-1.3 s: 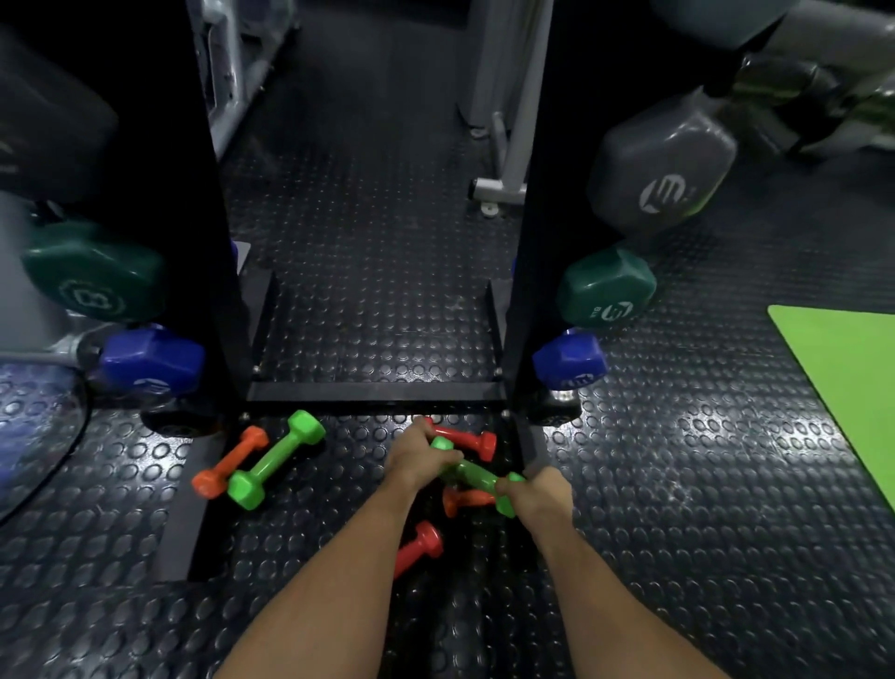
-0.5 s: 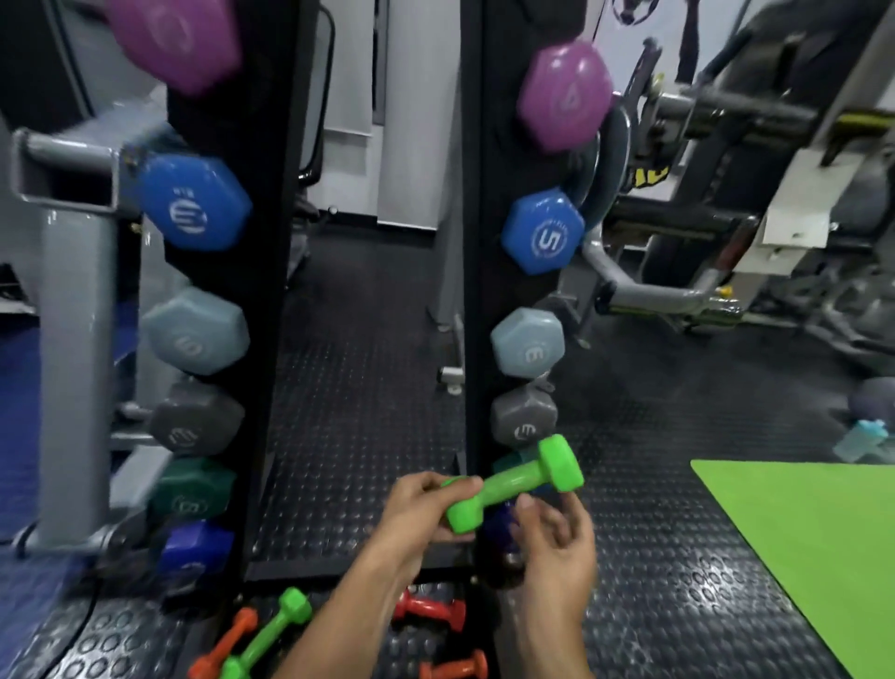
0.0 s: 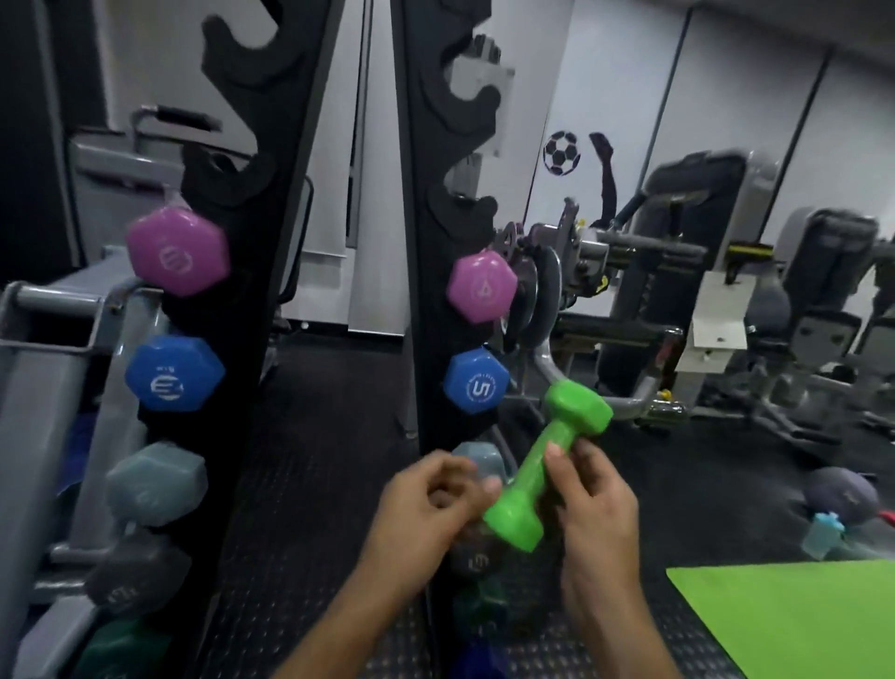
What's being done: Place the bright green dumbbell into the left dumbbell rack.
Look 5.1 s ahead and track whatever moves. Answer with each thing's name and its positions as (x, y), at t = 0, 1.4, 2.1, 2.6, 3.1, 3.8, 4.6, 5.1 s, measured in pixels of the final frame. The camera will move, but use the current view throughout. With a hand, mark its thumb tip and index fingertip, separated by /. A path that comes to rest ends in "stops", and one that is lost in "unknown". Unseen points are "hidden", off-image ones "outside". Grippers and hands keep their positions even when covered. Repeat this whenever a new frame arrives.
bright green dumbbell: (545, 465) (482, 196) (480, 189) stops
left hand: (493, 479)/(481, 475) (436, 212)/(414, 181) (439, 200)/(412, 185) (429, 219)/(406, 190) (346, 394)/(343, 365) outside outside outside
right hand: (548, 446)/(543, 442) (484, 186)/(477, 186) (458, 182)/(455, 193) (451, 175)/(486, 164) (402, 399)/(412, 359) outside outside outside

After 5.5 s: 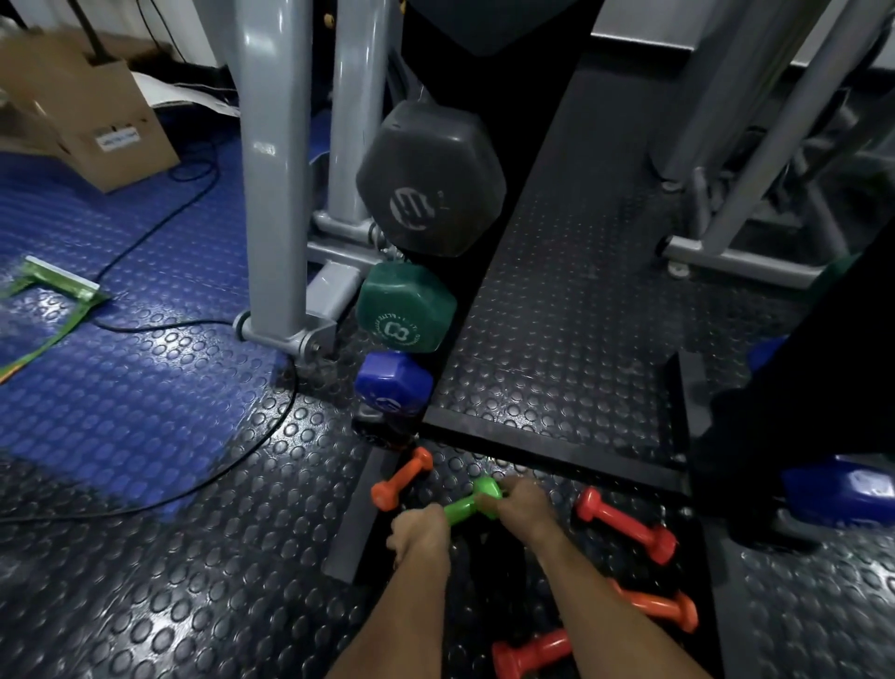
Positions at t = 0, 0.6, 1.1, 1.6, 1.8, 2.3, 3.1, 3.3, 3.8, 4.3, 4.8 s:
bright green dumbbell: (460, 510) (548, 441) outside hidden hidden hidden hidden hidden hidden hidden hidden
right hand: (477, 498)/(488, 504) (565, 418)/(573, 423) (692, 219)/(697, 217) unknown

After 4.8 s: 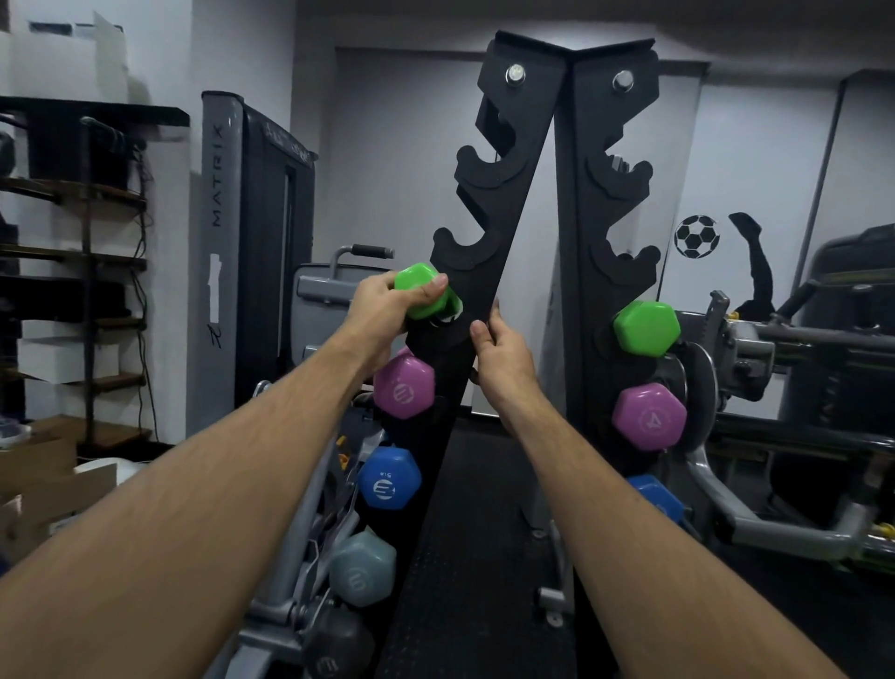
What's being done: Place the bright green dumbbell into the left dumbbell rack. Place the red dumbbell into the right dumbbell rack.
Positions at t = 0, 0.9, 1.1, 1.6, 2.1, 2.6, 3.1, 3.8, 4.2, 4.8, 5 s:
bright green dumbbell: (424, 291) (434, 303) stops
left hand: (449, 285)/(436, 292) (428, 233)/(452, 294) (430, 245)/(453, 305) (441, 269)/(450, 308) (436, 261)/(433, 280) (412, 441)/(390, 404) outside outside outside outside outside
right hand: (476, 324)/(487, 296) (476, 329)/(486, 297) (477, 329)/(488, 298) (473, 326)/(485, 296) (476, 332)/(491, 310) (477, 444)/(495, 415) outside/(495, 654) outside outside outside outside

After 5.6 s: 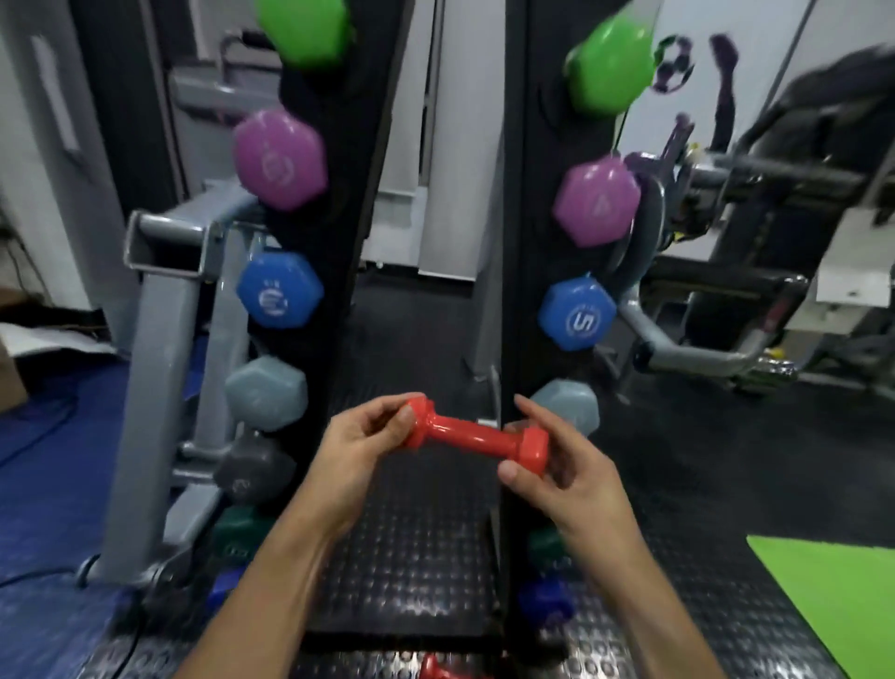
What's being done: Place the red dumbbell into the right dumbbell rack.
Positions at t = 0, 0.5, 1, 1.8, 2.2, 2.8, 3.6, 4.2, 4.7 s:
red dumbbell: (475, 437) (567, 253) outside outside outside outside stops
red dumbbell: (441, 671) (441, 671) (441, 671) (441, 671) (441, 671) (441, 671) (441, 671) (441, 671) outside
left hand: (412, 414)/(423, 401) (494, 190)/(510, 207) outside outside outside outside (506, 192)/(491, 153) (429, 570)/(428, 559) (438, 655)/(438, 665)
right hand: (496, 468)/(514, 401) (571, 372)/(585, 291) outside outside outside outside (624, 89)/(676, 17) (490, 593)/(480, 586) outside

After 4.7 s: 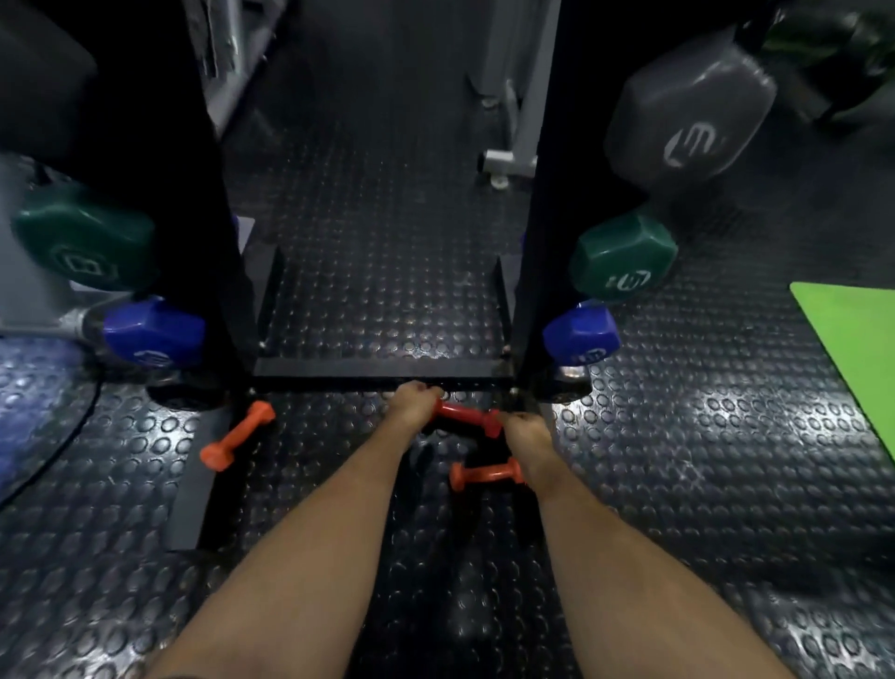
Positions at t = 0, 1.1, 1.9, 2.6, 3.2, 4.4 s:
red dumbbell: (464, 414) (403, 310) hidden hidden hidden hidden
left hand: (441, 391)/(441, 400) (376, 343)/(374, 331) unknown
right hand: (493, 425)/(491, 433) (435, 296)/(437, 285) unknown

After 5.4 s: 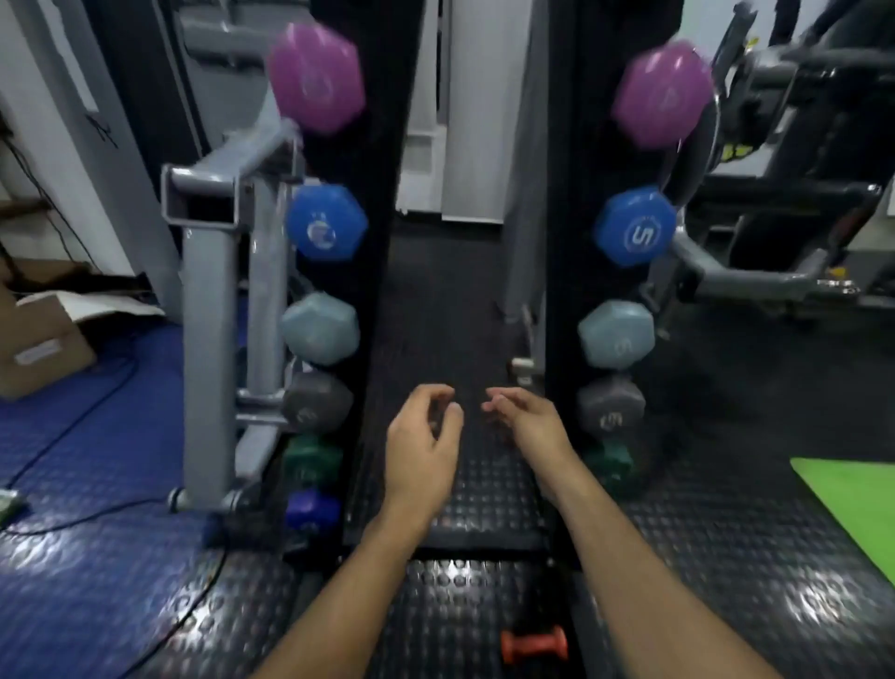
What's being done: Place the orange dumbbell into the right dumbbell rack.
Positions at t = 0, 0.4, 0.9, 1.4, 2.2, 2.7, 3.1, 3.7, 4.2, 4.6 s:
orange dumbbell: (534, 644) (534, 644) (530, 638) (523, 644) (483, 516) (548, 269) outside outside outside outside
left hand: (454, 404)/(455, 394) (459, 548)/(460, 560) (501, 605)/(513, 627) (493, 615)/(500, 620) (444, 501)/(457, 507) (468, 256)/(490, 261) outside outside outside outside
right hand: (497, 401)/(485, 398) (547, 578)/(539, 579) (556, 631)/(556, 639) (549, 642)/(547, 650) (502, 519)/(497, 515) (557, 342)/(555, 309) outside outside outside outside

